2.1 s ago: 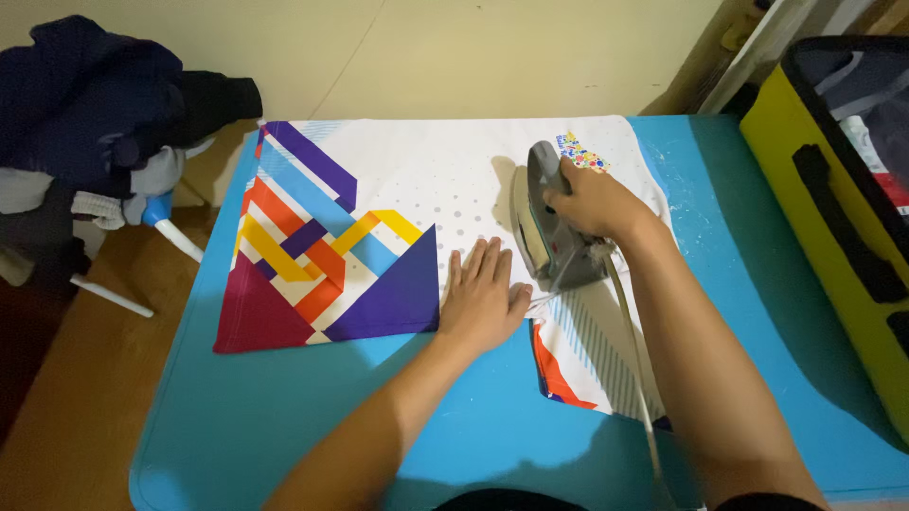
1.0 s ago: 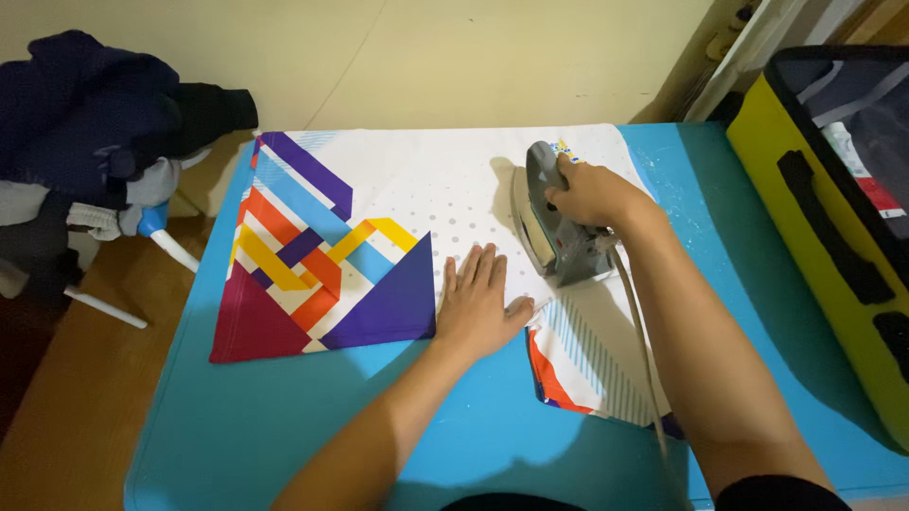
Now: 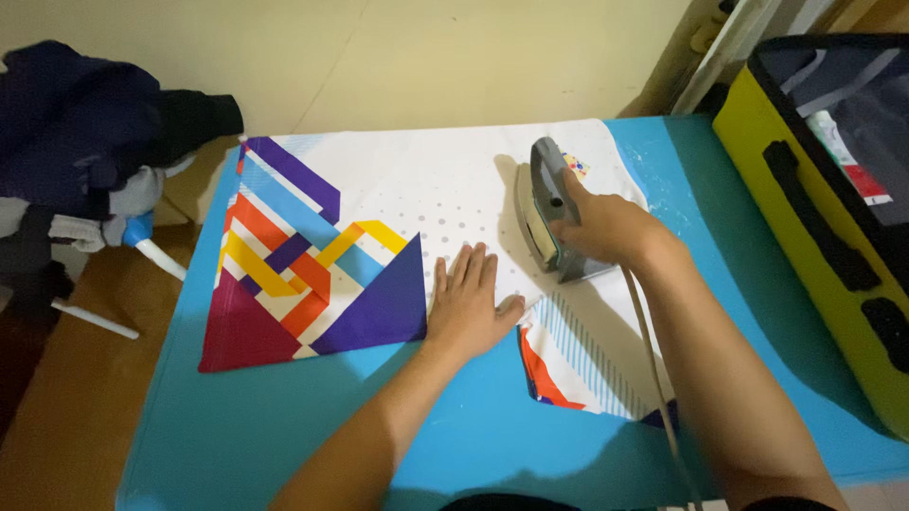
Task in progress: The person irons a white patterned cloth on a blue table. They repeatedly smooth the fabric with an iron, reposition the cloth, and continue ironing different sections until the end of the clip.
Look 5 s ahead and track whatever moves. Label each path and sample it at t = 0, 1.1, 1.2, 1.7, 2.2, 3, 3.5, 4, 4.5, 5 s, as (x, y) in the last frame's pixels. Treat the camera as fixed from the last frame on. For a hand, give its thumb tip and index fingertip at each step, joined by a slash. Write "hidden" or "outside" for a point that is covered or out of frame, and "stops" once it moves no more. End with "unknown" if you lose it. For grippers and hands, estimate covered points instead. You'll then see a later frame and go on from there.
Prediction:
gray clothes iron: (554, 213) (566, 230) (567, 231) (563, 220) (559, 215) (575, 198) (594, 204) (606, 213) (606, 198) (616, 209)
right hand: (558, 233)/(568, 171) (590, 258)/(595, 197) (590, 256)/(593, 196) (585, 240)/(585, 189) (578, 230)/(592, 191) (593, 215)/(598, 163) (617, 224)/(620, 170) (632, 241)/(627, 182) (624, 212)/(627, 159) (640, 228)/(639, 177)

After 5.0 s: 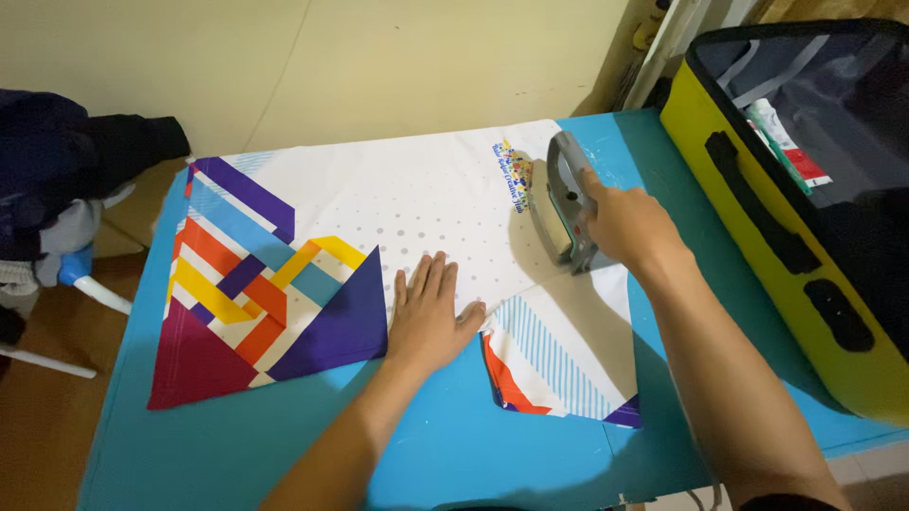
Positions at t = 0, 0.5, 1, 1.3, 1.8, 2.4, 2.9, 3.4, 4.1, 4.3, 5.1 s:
gray clothes iron: (567, 206) (567, 200) (575, 190) (587, 201) (596, 186) (608, 191) (619, 207) (620, 206) (625, 203) (624, 202) (663, 111)
right hand: (590, 222)/(586, 173) (588, 220)/(583, 170) (604, 203)/(592, 151) (619, 222)/(604, 169) (623, 199)/(605, 152) (633, 208)/(624, 159) (658, 222)/(640, 173) (652, 227)/(644, 173) (646, 228)/(655, 167) (622, 189)/(654, 171) (680, 131)/(709, 111)

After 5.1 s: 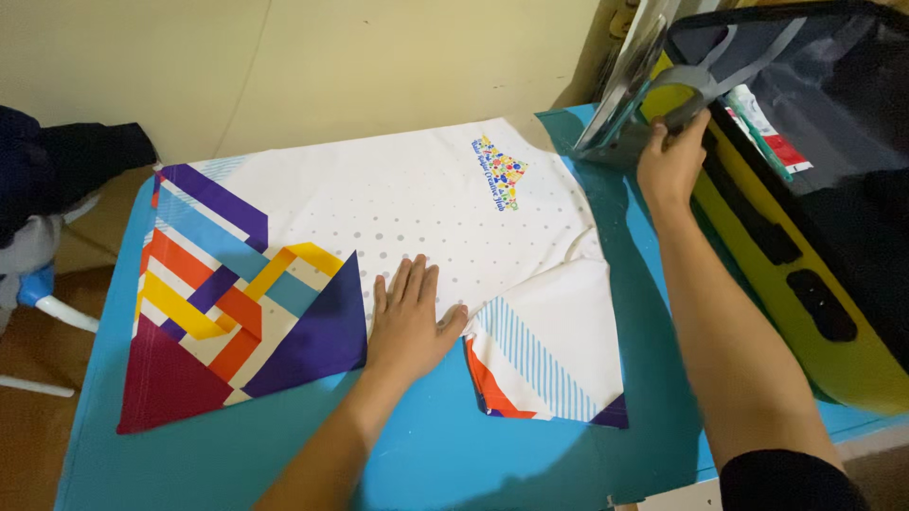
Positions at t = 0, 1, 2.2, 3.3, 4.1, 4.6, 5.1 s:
white shirt with colorful geometric pattern: (375, 255) (375, 255) (368, 254) (373, 251) (370, 251) (369, 233) (368, 215)
left hand: (459, 310)/(429, 267) (458, 310)/(428, 268) (474, 404)/(487, 382) (457, 292)/(450, 257) (348, 257)/(322, 226) (270, 219)/(232, 195) (268, 199)/(232, 177)
right hand: (661, 123)/(690, 101) (654, 155)/(729, 126) (583, 388)/(610, 367) (547, 240)/(554, 212) (506, 242)/(509, 200) (479, 179)/(488, 148) (474, 159)/(487, 124)

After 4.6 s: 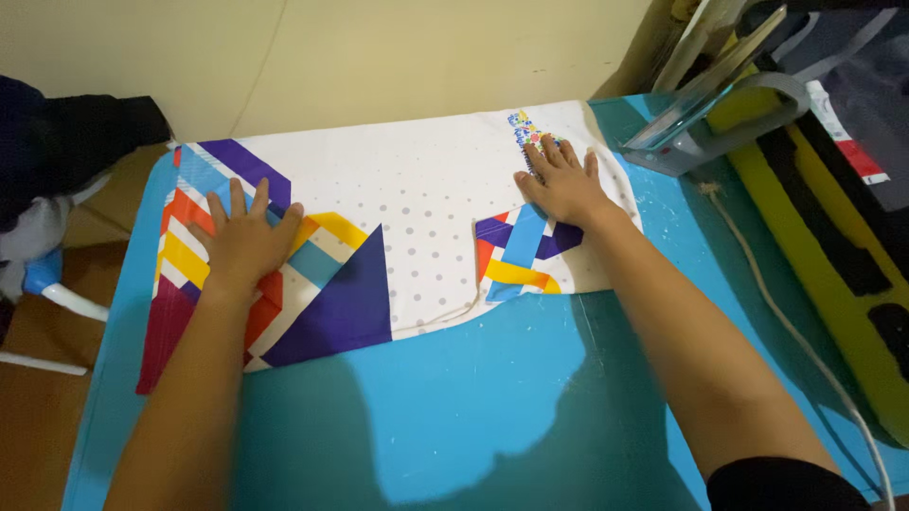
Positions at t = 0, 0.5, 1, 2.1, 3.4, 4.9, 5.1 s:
gray clothes iron: (710, 111) (710, 111) (710, 111) (629, 215) (590, 236) (560, 251) (557, 251)
white shirt with colorful geometric pattern: (399, 227) (398, 209) (394, 213) stops
left hand: (301, 209)/(263, 181) (299, 187)/(264, 162) (478, 240)/(476, 209) (491, 259)/(467, 221) (482, 260)/(462, 221) stops
right hand: (520, 179)/(531, 146) (517, 157)/(533, 120) (577, 192)/(589, 168) (645, 194)/(654, 140) (599, 218)/(600, 169) (565, 233)/(564, 182) (558, 230)/(562, 181)

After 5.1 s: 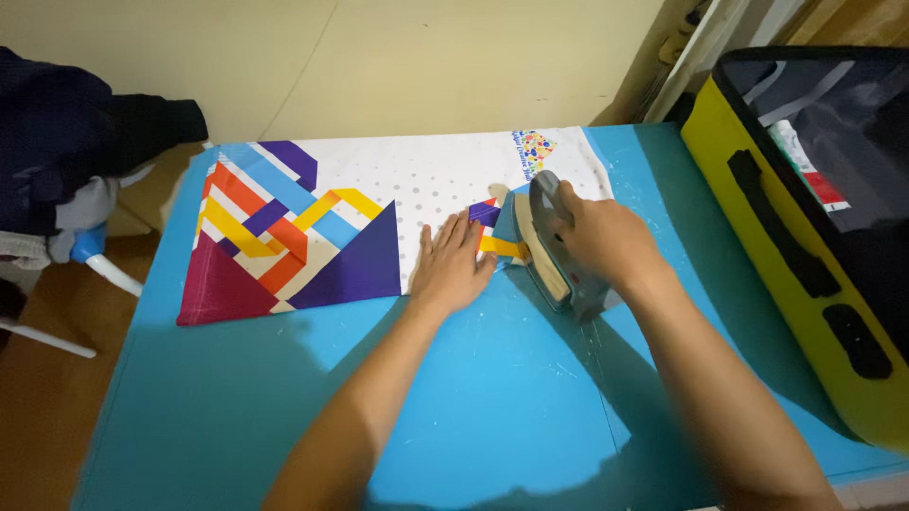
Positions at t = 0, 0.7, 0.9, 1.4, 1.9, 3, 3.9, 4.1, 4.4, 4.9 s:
gray clothes iron: (558, 247) (550, 257) (539, 240) (543, 259) (529, 238) (529, 259) (515, 255) (501, 239) (507, 253) (516, 237)
left hand: (491, 256)/(473, 221) (490, 255)/(471, 219) (491, 254)/(470, 218) (487, 255)/(469, 219) (486, 256)/(467, 219) (472, 255)/(465, 222) (457, 246)/(460, 218) (454, 244)/(456, 215) (458, 244)/(457, 215) (473, 248)/(464, 218)
right hand: (559, 226)/(563, 184) (551, 235)/(554, 194) (542, 218)/(541, 176) (546, 244)/(548, 197) (531, 217)/(532, 172) (531, 241)/(535, 195) (515, 233)/(521, 191) (501, 217)/(506, 174) (513, 234)/(513, 190) (519, 216)/(517, 173)

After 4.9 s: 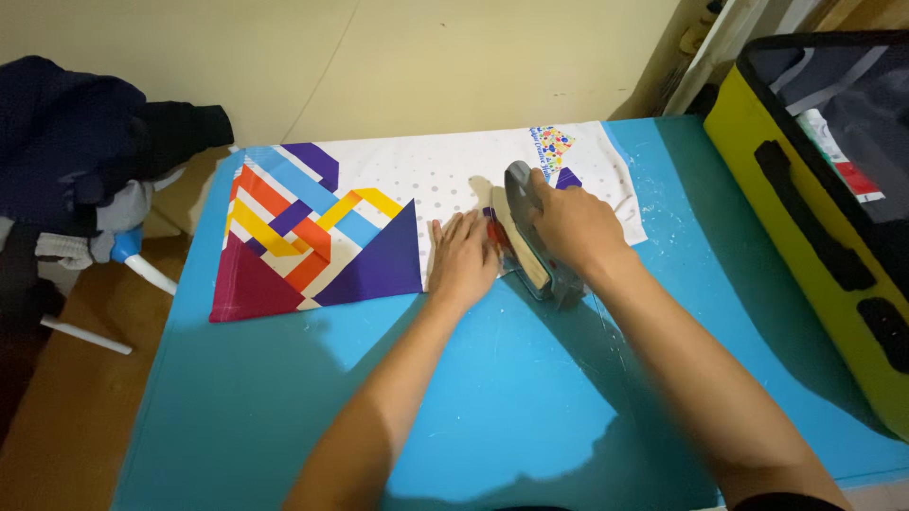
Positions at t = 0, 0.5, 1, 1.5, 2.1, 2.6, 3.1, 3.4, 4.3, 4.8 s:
gray clothes iron: (533, 236) (546, 257) (551, 240) (556, 226) (572, 244) (578, 231) (579, 220) (587, 228) (607, 223) (604, 204)
right hand: (537, 214)/(536, 172) (552, 238)/(551, 191) (558, 222)/(555, 176) (564, 209)/(560, 163) (581, 226)/(579, 180) (585, 213)/(582, 168) (583, 198)/(584, 155) (587, 207)/(593, 164) (609, 203)/(616, 162) (608, 184)/(611, 143)

